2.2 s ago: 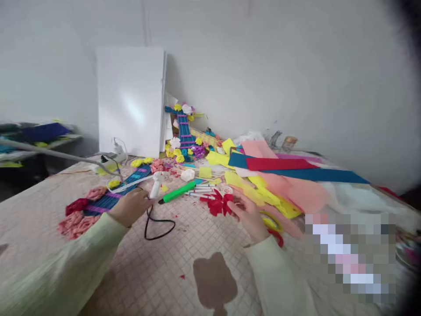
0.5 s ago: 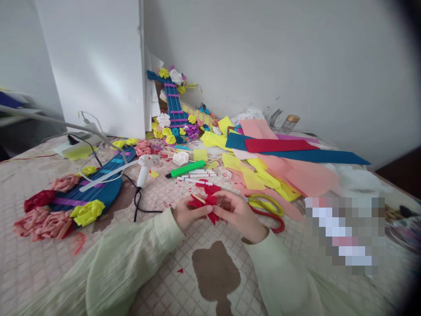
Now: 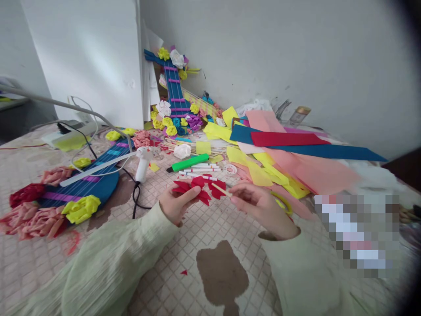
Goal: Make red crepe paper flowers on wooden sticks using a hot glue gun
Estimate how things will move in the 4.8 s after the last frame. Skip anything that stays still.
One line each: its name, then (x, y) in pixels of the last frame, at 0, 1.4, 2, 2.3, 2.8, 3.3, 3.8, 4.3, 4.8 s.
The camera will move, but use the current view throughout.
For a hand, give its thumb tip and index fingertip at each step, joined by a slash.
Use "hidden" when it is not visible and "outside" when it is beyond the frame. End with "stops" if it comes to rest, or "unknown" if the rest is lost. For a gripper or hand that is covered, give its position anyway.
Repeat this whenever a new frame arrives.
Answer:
red crepe paper flower cutout: (193, 190) (211, 207) (212, 212) (213, 212) (211, 213) (215, 215) stops
thin wooden stick: (220, 190) (223, 195) (216, 203) (216, 202) (215, 203) (220, 206) (222, 208) stops
left hand: (201, 187)/(194, 185) (215, 207)/(212, 200) (216, 209)/(216, 202) (216, 209)/(215, 201) (215, 206)/(212, 202) (213, 208)/(215, 204) (213, 211)/(216, 208) stops
right hand: (230, 198)/(229, 195) (231, 198)/(223, 199) (226, 205)/(215, 199) (228, 206)/(215, 202) (225, 207)/(212, 203) (221, 208)/(215, 206) (221, 210)/(215, 208) (220, 210)/(216, 211) (221, 212)/(216, 212)

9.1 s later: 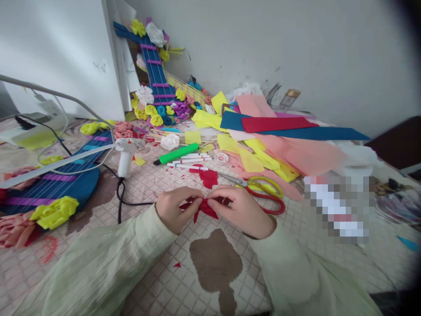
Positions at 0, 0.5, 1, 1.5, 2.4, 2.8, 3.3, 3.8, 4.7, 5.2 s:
white hot glue gun: (126, 153) (126, 153) (126, 153) (123, 150) (187, 231) (188, 234) stops
red crepe paper flower cutout: (205, 207) (207, 207) (207, 200) (210, 190) (212, 185) stops
thin wooden stick: (214, 200) (214, 198) (211, 192) hidden hidden (218, 180) (215, 178) stops
left hand: (198, 200)/(204, 200) (200, 201)/(207, 200) (195, 197)/(200, 192) (131, 151)/(125, 146) (179, 220)/(187, 213) (176, 220)/(185, 217) (172, 217)/(182, 218) (172, 217)/(181, 222) stops
right hand: (210, 201)/(203, 203) (212, 200)/(206, 205) (214, 195)/(209, 199) (220, 187)/(216, 192) (223, 182)/(217, 188) stops

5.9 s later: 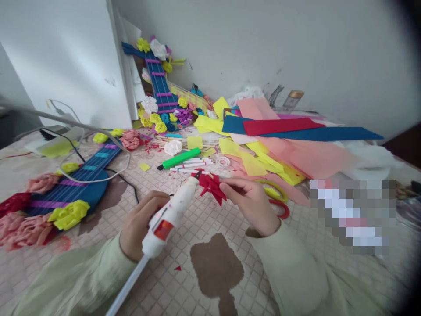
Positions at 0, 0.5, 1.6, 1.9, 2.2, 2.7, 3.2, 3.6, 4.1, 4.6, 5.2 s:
white hot glue gun: (168, 217) (131, 161) stops
red crepe paper flower cutout: (210, 186) (212, 184) (204, 200) (198, 206) (196, 206) (195, 207) (195, 207) (194, 208) (192, 208) stops
left hand: (173, 214)/(174, 212) (143, 170)/(139, 169) (213, 210)/(209, 195) (209, 213)/(203, 209) (206, 213)/(202, 206) (205, 212)/(202, 207) (202, 211)/(202, 208) stops
right hand: (222, 185)/(218, 186) (224, 182)/(219, 182) (214, 198)/(210, 201) (210, 203)/(206, 206) (210, 203)/(204, 204) (208, 207)/(205, 205) (207, 209)/(206, 206) (208, 205)/(204, 205) (207, 208)/(205, 202) (208, 205)/(205, 203) (205, 207)/(203, 205)

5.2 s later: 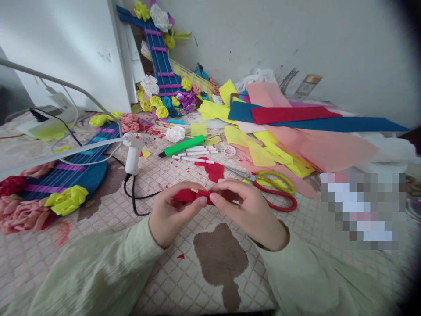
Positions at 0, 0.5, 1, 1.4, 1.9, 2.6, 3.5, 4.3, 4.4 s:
red crepe paper flower cutout: (195, 197) (193, 199) (192, 198) (192, 201) (191, 199) (188, 195) (203, 199) (197, 190) (197, 190)
thin wooden stick: (205, 194) (211, 197) (210, 197) (211, 200) (210, 199) (212, 196) (221, 178) (227, 189) (227, 189)
left hand: (206, 200)/(207, 196) (206, 202)/(209, 198) (205, 203)/(207, 194) (203, 206)/(207, 197) (203, 205)/(205, 192) (200, 197)/(203, 195) (209, 204)/(206, 192) (203, 193)/(199, 185) (203, 192)/(199, 185)
right hand: (212, 197)/(209, 194) (212, 197)/(211, 196) (213, 199)/(213, 196) (213, 201)/(214, 194) (213, 201)/(214, 193) (212, 197)/(210, 195) (222, 187)/(216, 190) stops

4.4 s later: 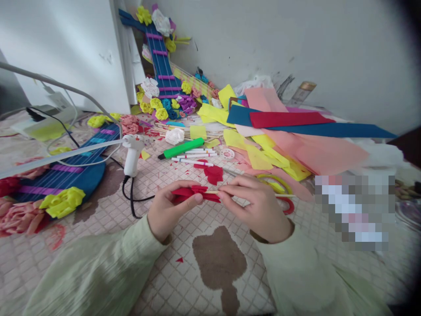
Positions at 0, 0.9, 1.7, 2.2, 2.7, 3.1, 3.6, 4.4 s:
red crepe paper flower cutout: (197, 193) (198, 197) (200, 199) (200, 199) (194, 192) (200, 198) (209, 213) (210, 210)
thin wooden stick: (227, 192) (225, 192) (214, 196) (213, 194) (218, 186) (228, 198) (225, 200) (216, 204)
left hand: (203, 195)/(199, 188) (206, 200)/(202, 192) (204, 200)/(204, 195) (204, 201)/(204, 195) (197, 191)/(194, 187) (204, 201)/(202, 191) (210, 217)/(213, 203) (213, 216)/(207, 213)
right hand: (223, 192)/(216, 195) (220, 194)/(217, 192) (217, 197)/(213, 191) (217, 196)/(213, 191) (227, 189)/(220, 186) (217, 201)/(215, 195) (213, 208)/(212, 202) (212, 215)/(213, 209)

